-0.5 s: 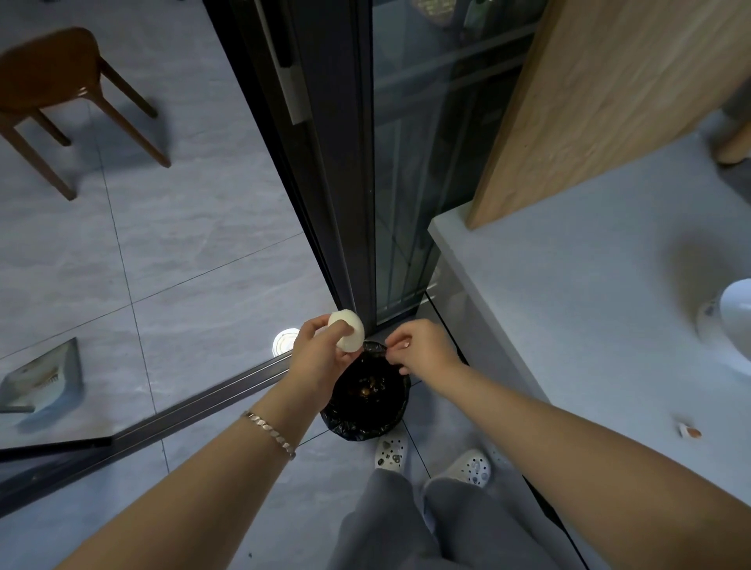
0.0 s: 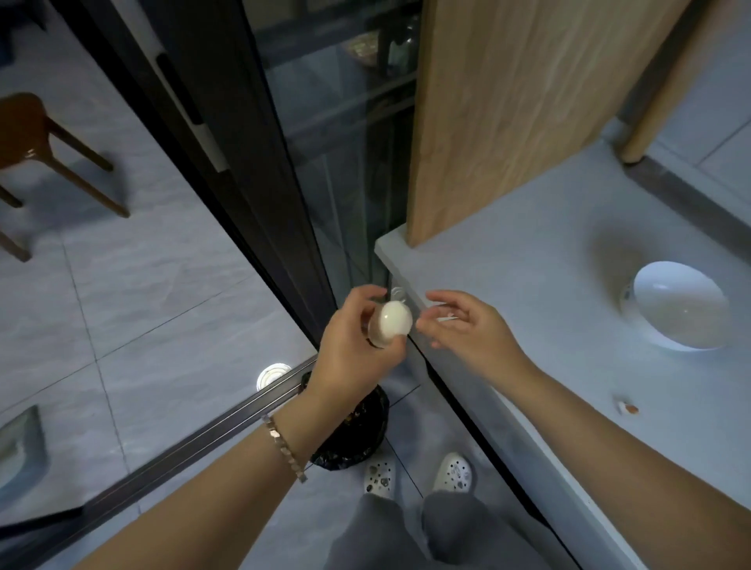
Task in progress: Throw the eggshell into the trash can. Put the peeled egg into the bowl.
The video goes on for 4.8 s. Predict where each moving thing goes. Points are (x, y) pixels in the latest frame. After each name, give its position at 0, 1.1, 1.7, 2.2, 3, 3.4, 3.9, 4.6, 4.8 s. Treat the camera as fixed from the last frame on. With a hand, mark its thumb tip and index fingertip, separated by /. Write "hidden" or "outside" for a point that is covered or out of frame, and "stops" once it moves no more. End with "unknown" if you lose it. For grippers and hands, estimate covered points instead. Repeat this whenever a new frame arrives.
peeled white egg: (394, 320) (615, 311) (560, 304) (567, 310) (375, 304) (308, 348) (416, 311) (701, 311) (681, 317)
left hand: (408, 336)/(393, 296) (612, 318)/(607, 305) (553, 327)/(561, 285) (558, 333)/(565, 292) (372, 305)/(380, 296) (306, 351)/(307, 347) (416, 312)/(414, 301) (692, 321)/(700, 295) (678, 329)/(680, 304)
right hand: (414, 322)/(420, 295) (616, 322)/(640, 294) (619, 302)/(614, 286) (577, 283)/(576, 291) (427, 332)/(417, 322) (358, 379)/(363, 376) (466, 346)/(445, 308) (743, 375)/(716, 364) (735, 388)/(707, 376)

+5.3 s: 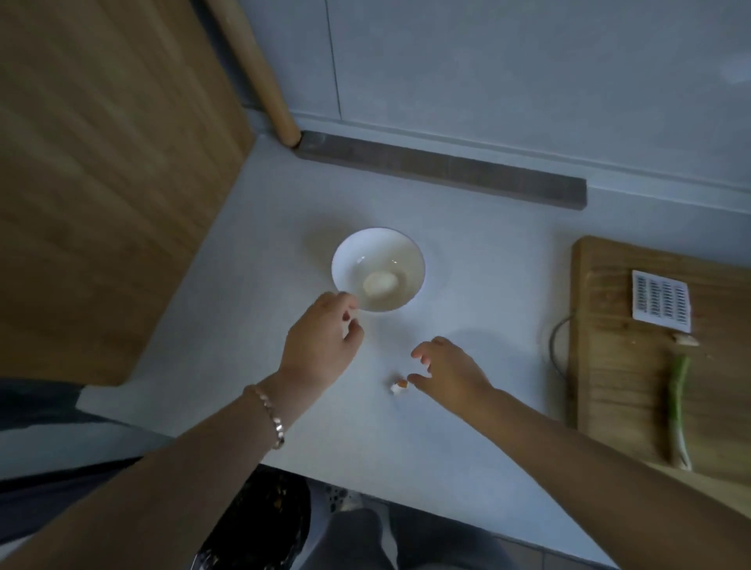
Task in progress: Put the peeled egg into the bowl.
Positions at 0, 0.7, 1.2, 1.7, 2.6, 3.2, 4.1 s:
brown and white eggshell piece: (399, 385) (268, 485) outside hidden hidden hidden hidden
left hand: (352, 323)/(355, 308) (256, 425)/(263, 424) outside outside (288, 445)/(301, 435) (253, 475)/(263, 470) outside
right hand: (406, 376)/(412, 357) (337, 363)/(344, 366) outside outside/(170, 557) (419, 385)/(420, 379) (389, 401)/(392, 402) outside

